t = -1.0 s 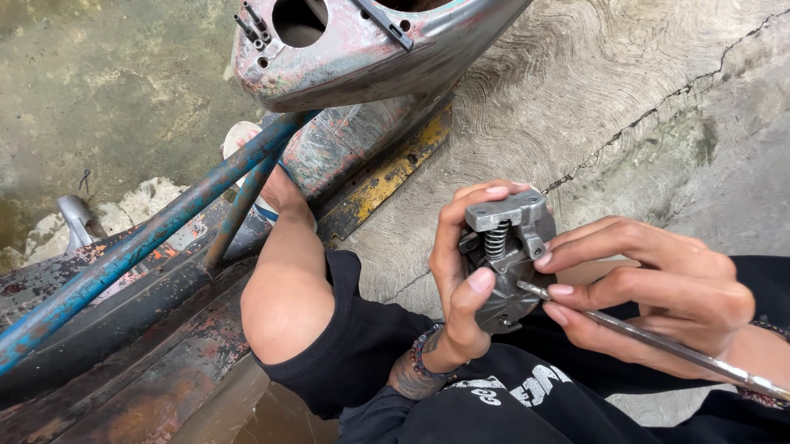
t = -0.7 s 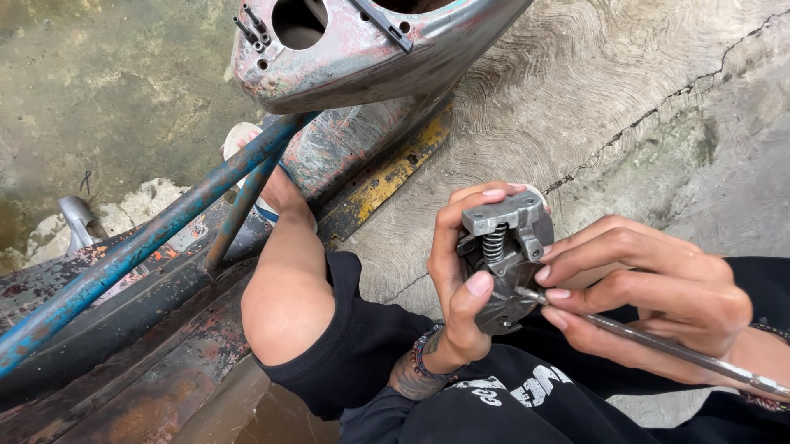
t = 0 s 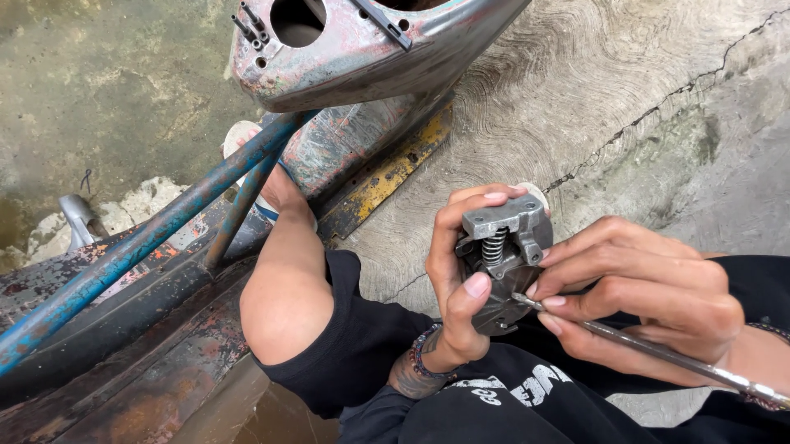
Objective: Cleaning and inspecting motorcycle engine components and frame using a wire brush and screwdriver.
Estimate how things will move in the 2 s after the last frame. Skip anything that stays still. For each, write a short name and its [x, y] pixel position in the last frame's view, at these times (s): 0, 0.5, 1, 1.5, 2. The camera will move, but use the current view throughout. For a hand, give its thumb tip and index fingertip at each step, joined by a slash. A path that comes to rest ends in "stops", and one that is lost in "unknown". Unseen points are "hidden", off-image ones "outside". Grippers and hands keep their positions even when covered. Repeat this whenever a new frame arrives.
long metal screwdriver: [652, 350] [653, 343] [653, 342] [649, 352] [651, 333]
right hand: [547, 325]/[564, 320] [553, 323]/[571, 316] [556, 321]/[576, 317] [545, 322]/[563, 322] [555, 306]/[583, 306]

